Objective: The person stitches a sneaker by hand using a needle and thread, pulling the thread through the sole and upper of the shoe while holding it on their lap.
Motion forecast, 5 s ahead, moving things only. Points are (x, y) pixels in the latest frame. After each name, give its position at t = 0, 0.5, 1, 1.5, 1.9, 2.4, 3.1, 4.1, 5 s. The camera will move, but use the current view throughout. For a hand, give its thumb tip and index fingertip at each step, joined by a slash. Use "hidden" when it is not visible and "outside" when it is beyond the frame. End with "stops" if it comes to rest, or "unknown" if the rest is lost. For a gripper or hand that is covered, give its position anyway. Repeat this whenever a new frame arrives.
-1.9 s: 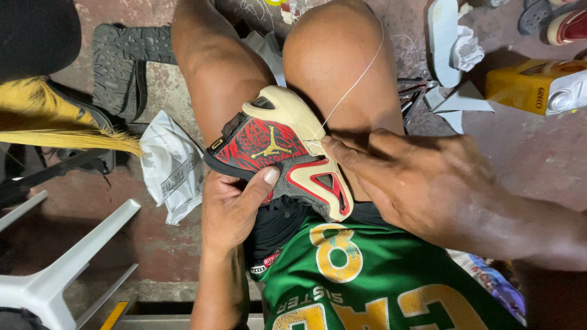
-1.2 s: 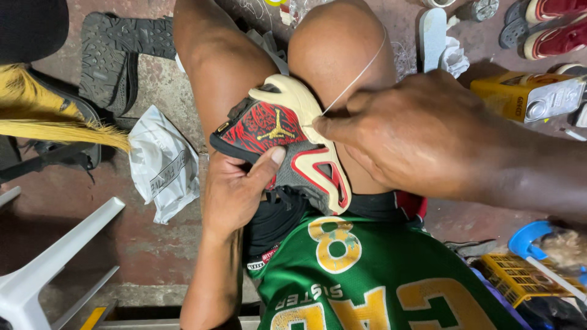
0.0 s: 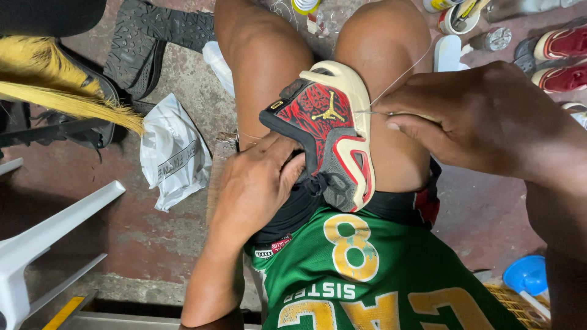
red, black and cream sneaker: (328, 133) (331, 134) (323, 131) (333, 126) (327, 144) (312, 160) (314, 132) (315, 127) (375, 118)
wooden-handled stitching awl: (396, 114) (399, 115) (397, 108) (385, 113) (354, 118) hidden hidden (391, 97) hidden
white stitching thread: (404, 73) (404, 77) (398, 73) (276, 149) hidden hidden (393, 62) (381, 80) (369, 118)
left hand: (306, 159)/(302, 144) (275, 153)/(262, 130) (282, 152)/(284, 138) (229, 148)/(243, 154) (261, 111)/(268, 117) (273, 120)/(278, 115) (299, 130)/(307, 113) (272, 141)/(261, 130) (340, 104)/(341, 67)
right hand: (393, 129)/(389, 109) (399, 127)/(389, 108) (397, 121)/(387, 100) (387, 130)/(382, 113) (359, 136)/(373, 121) (323, 154)/(333, 135) (362, 130)/(360, 113) (394, 102)/(424, 93) (400, 124)/(404, 112)

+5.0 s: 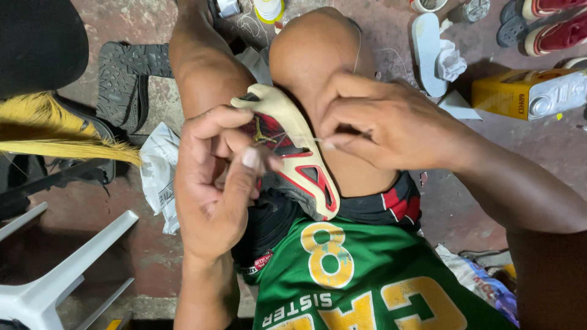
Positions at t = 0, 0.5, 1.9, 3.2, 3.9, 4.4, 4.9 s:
red, black and cream sneaker: (289, 154) (289, 154) (269, 156) (267, 157) (271, 155) (270, 148) (269, 161)
wooden-handled stitching awl: hidden hidden (338, 146) (314, 138) (318, 121) (324, 94) (275, 109)
white stitching thread: (307, 142) (306, 160) (317, 81) (321, 71) (337, 76) (322, 43) (303, 51)
left hand: (251, 148)/(242, 115) (321, 180)/(277, 86) (235, 187)/(237, 175) (238, 176)/(237, 166) (216, 178)/(222, 195) (240, 165)/(241, 148) (234, 175)/(235, 185)
right hand: (333, 146)/(333, 134) (306, 141)/(319, 135) (307, 182)/(302, 118) (291, 176)/(288, 96) (323, 136)/(329, 120) (304, 106)/(307, 118) (246, 115)/(269, 119)

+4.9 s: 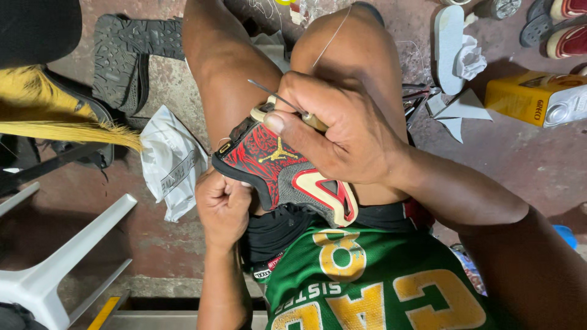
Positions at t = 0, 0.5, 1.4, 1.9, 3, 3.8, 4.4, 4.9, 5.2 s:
red, black and cream sneaker: (289, 165) (292, 156) (291, 151) (299, 148) (298, 151) (293, 151) (283, 153) (282, 157) (293, 171)
wooden-handled stitching awl: (305, 115) (468, 87) (367, 138) (373, 102) (335, 136) (328, 135) (315, 130) hidden hidden
white stitching thread: (330, 41) (374, 98) (398, 80) (404, 58) (380, 84) (380, 84) (380, 84) (380, 84) (342, 112)
left hand: (246, 173)/(247, 183) (119, 198)/(102, 184) (256, 169)/(262, 186) (289, 157)/(291, 139) (275, 163)/(275, 146) (274, 166)/(276, 149) (276, 166)/(282, 154) (276, 160)/(281, 153) (276, 157)/(283, 149)
right hand: (272, 120)/(296, 124) (478, 28)/(459, 48) (353, 147)/(362, 131) (353, 112)/(356, 124) (370, 160)/(344, 129) (369, 157)/(337, 130) (382, 163)/(327, 127) (349, 159)/(337, 138) (334, 150)/(324, 134)

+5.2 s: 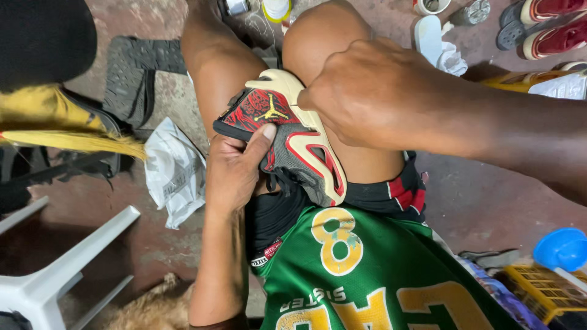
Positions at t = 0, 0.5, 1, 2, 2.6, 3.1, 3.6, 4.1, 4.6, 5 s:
red, black and cream sneaker: (286, 136) (286, 136) (288, 135) (276, 137) (284, 133) (272, 139) (282, 131) (285, 137) (291, 144) (289, 139)
wooden-handled stitching awl: hidden hidden (324, 99) (317, 99) (325, 96) (324, 97) (329, 95) (324, 99) (337, 100) (318, 102)
white stitching thread: (326, 74) (278, 113) (233, 149) (195, 143) (198, 141) (195, 140) (245, 149) (248, 153) hidden hidden
left hand: (271, 128)/(277, 123) (267, 125)/(270, 114) (202, 155)/(209, 156) (152, 153)/(152, 155) (256, 146)/(247, 138) (243, 151)/(238, 137) (237, 157)/(233, 154) (235, 150)/(248, 144) (251, 140)/(254, 136) (259, 137)/(261, 129)
right hand: (322, 112)/(313, 102) (328, 110)/(319, 104) (325, 115)/(318, 94) (312, 115)/(312, 98) (318, 115)/(320, 96) (315, 114)/(319, 95) (316, 111)/(323, 95) (309, 115)/(315, 100) (322, 122)/(320, 104) (325, 119)/(326, 99)

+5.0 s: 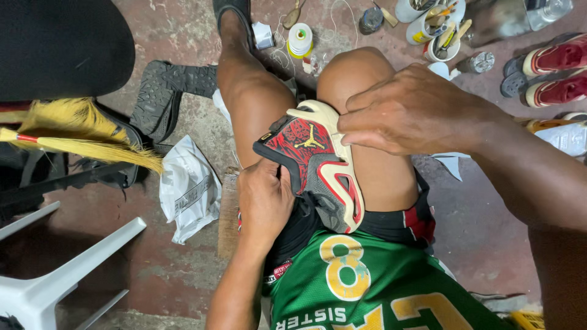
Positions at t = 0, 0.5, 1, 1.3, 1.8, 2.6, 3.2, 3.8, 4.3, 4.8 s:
red, black and cream sneaker: (314, 163) (307, 158) (309, 159) (305, 158) (301, 159) (299, 159) (329, 173) (338, 161) (344, 178) (337, 163)
wooden-handled stitching awl: (347, 133) (339, 131) (336, 133) hidden hidden (366, 112) hidden hidden hidden hidden
white stitching thread: hidden hidden hidden hidden (222, 161) (340, 124) (364, 107) (349, 133) (341, 152) (378, 90)
left hand: (286, 159)/(289, 152) (292, 152)/(297, 149) (285, 157)/(289, 156) (282, 160)/(285, 161) (283, 162)/(282, 164) (254, 174)/(252, 165) (345, 136)/(339, 121) (323, 124)/(323, 113) (347, 163)/(347, 82) (357, 159)/(339, 74)
right hand: (352, 148)/(354, 130) (349, 142)/(354, 128) (349, 143)/(352, 129) (343, 144)/(336, 132) (343, 153)/(344, 133) (363, 122)/(382, 115) (363, 131)/(384, 121) (352, 146)/(358, 130) (348, 150)/(353, 142) unknown

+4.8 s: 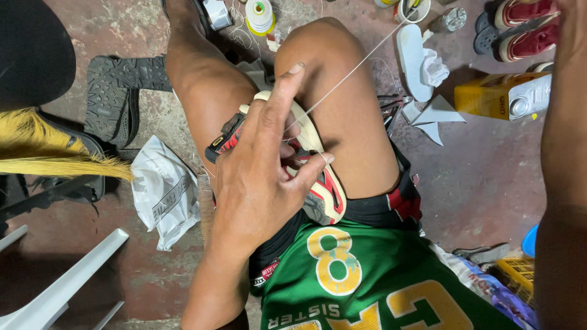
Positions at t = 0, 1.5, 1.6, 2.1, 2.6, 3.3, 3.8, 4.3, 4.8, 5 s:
red, black and cream sneaker: (307, 170) (278, 167) (274, 165) (272, 163) (278, 168) (276, 162) (279, 161) (277, 168) (273, 165) (279, 163)
wooden-handled stitching awl: hidden (317, 141) (318, 139) (314, 135) (317, 142) (309, 113) (383, 122) (290, 112) (295, 92) (300, 93)
white stitching thread: (344, 81) (328, 91) (328, 89) (216, 193) (337, 85) (354, 69) (334, 135) (343, 66) (342, 62) (349, 66)
left hand: (330, 159)/(294, 68) (240, 186)/(238, 187) (224, 186)/(215, 209) (138, 186)/(145, 210) (246, 176)/(239, 169) (238, 176)/(233, 204) (244, 182)/(242, 167) (247, 176)/(244, 150) (242, 187)/(233, 206) (239, 179)/(233, 200)

